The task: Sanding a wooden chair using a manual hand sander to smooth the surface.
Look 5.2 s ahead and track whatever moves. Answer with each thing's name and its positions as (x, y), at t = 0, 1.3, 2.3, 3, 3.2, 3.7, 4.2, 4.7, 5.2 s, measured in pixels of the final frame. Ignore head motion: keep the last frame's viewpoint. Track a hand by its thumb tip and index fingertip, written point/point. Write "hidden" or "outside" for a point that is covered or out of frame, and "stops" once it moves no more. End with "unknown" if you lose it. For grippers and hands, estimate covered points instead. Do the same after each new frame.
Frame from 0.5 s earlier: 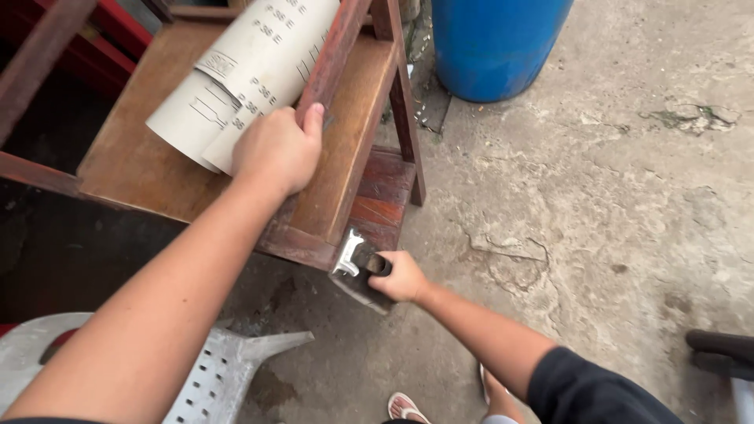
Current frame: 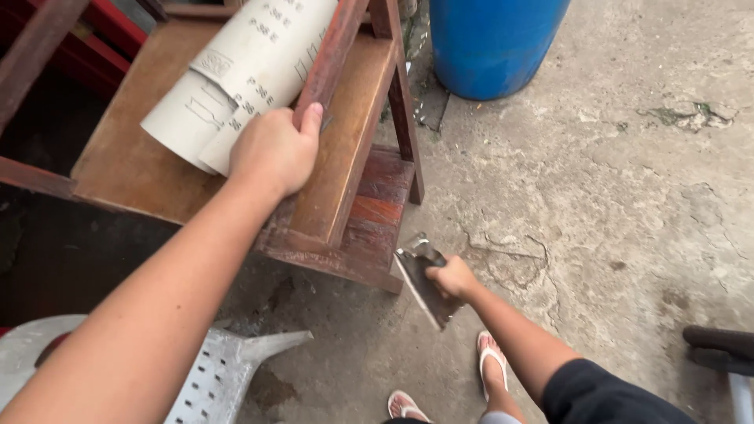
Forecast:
hand sander with black handle: (426, 283) (404, 294) (542, 350) (340, 222) (360, 170) (358, 153) (348, 185) (345, 179) (335, 198)
left hand: (316, 106)/(298, 137) (314, 106)/(298, 131) (397, 380)/(407, 378) (251, 159)/(234, 187) (256, 159)/(233, 194) (255, 157)/(232, 189) (251, 180)/(232, 209) (247, 178)/(229, 201) (257, 143)/(237, 184)
right hand: (428, 271)/(431, 277) (420, 254)/(416, 275) (484, 308)/(468, 312) (351, 209)/(349, 200) (371, 157)/(369, 151) (371, 143)/(371, 142) (354, 167)/(363, 169) (349, 169)/(353, 156) (334, 192)/(356, 188)

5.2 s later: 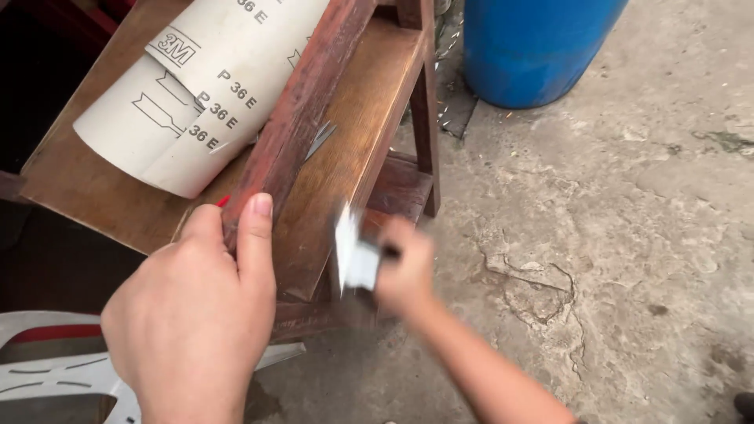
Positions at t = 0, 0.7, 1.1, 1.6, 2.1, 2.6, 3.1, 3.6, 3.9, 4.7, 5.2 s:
hand sander with black handle: (356, 261) (372, 340) (364, 347) (306, 326) (339, 366) (286, 354) (337, 354) (299, 348) (362, 360) (380, 420) (407, 383)
left hand: (256, 207)/(224, 258) (269, 198)/(232, 243) (272, 201)/(259, 225) (258, 194)/(248, 215) (269, 200)/(252, 213) (269, 194)/(271, 203) (255, 190)/(244, 188) (270, 207)/(249, 222) (275, 211)/(243, 230) (384, 206)/(346, 147) (430, 66)/(415, 87)
right hand: (355, 253)/(384, 251) (379, 344)/(388, 334) (359, 351)/(376, 345) (332, 344)/(344, 337) (342, 358)/(350, 352) (317, 364)/(334, 358) (338, 350)/(350, 340) (343, 346)/(348, 337) (385, 343)/(391, 335) (400, 378)/(402, 393) (420, 343)/(421, 358)

